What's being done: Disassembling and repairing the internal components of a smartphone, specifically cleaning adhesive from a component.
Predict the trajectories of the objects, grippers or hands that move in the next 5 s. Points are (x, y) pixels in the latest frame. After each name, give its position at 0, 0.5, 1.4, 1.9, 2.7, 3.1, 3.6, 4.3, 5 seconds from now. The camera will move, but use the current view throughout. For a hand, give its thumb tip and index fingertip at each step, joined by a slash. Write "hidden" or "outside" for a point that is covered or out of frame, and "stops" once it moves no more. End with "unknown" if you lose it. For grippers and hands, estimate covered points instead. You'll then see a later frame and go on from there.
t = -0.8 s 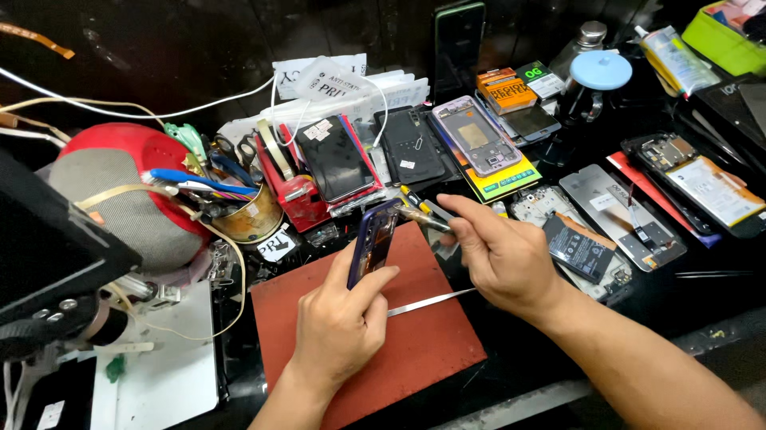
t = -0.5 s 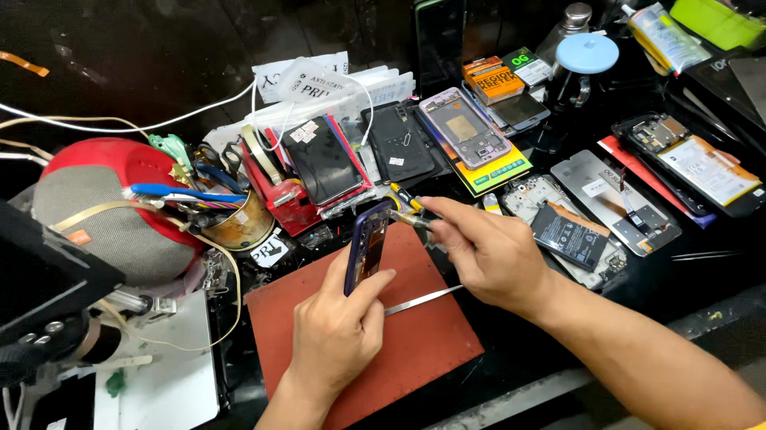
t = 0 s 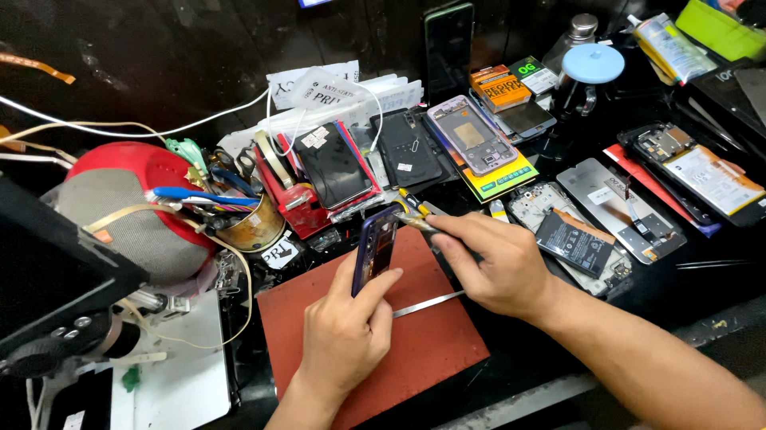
opened purple smartphone: (376, 251) (358, 272) (351, 266) (345, 263) (341, 261) (351, 240) (358, 246) (363, 248) (351, 243)
precision screwdriver with white swab tip: (433, 231) (400, 275) (395, 272) (394, 273) (396, 268) (419, 229) (403, 231) (406, 230) (401, 237)
left hand: (371, 296)/(398, 273) (361, 276)/(369, 266) (354, 269)/(361, 266) (355, 267)/(360, 261) (350, 265)/(358, 253) (351, 281)/(374, 263) (357, 287)/(382, 266) (363, 288)/(382, 273) (357, 282)/(376, 260)
right hand: (441, 238)/(432, 217) (404, 278)/(393, 269) (394, 275)/(384, 267) (394, 275)/(385, 269) (397, 271)/(389, 264) (416, 231)/(408, 222) (402, 236)/(394, 226) (401, 233)/(394, 206) (399, 244)/(391, 231)

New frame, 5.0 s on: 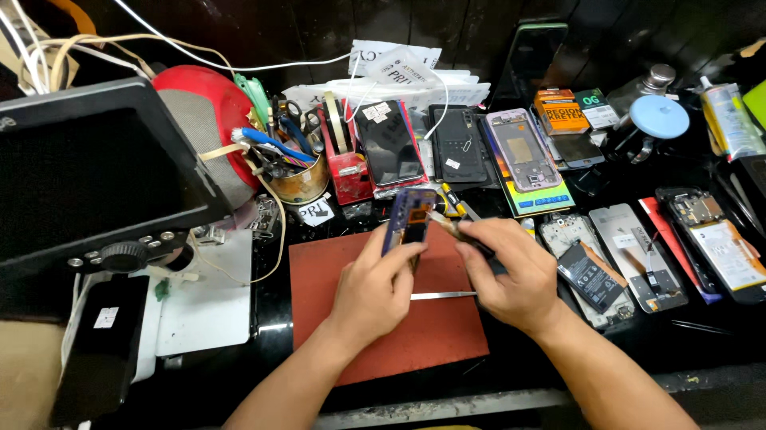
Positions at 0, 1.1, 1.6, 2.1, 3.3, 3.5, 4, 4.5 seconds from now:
opened purple smartphone: (408, 227) (394, 242) (393, 241) (395, 238) (418, 233) (418, 235) (380, 228) (361, 223)
precision screwdriver with white swab tip: (466, 236) (443, 259) (442, 263) (459, 249) (492, 229) (486, 225) (463, 230) (449, 267)
left hand: (404, 263)/(426, 248) (398, 245)/(400, 247) (399, 245)/(403, 245) (401, 249)/(415, 239) (406, 269)/(436, 262) (406, 271)/(437, 264) (377, 245)/(401, 222) (362, 233)/(358, 197)
right hand: (461, 242)/(458, 229) (442, 257)/(430, 255) (438, 263)/(431, 263) (458, 252)/(453, 246) (488, 226)/(490, 199) (505, 225)/(491, 205) (468, 235)/(459, 218) (464, 209)/(471, 196)

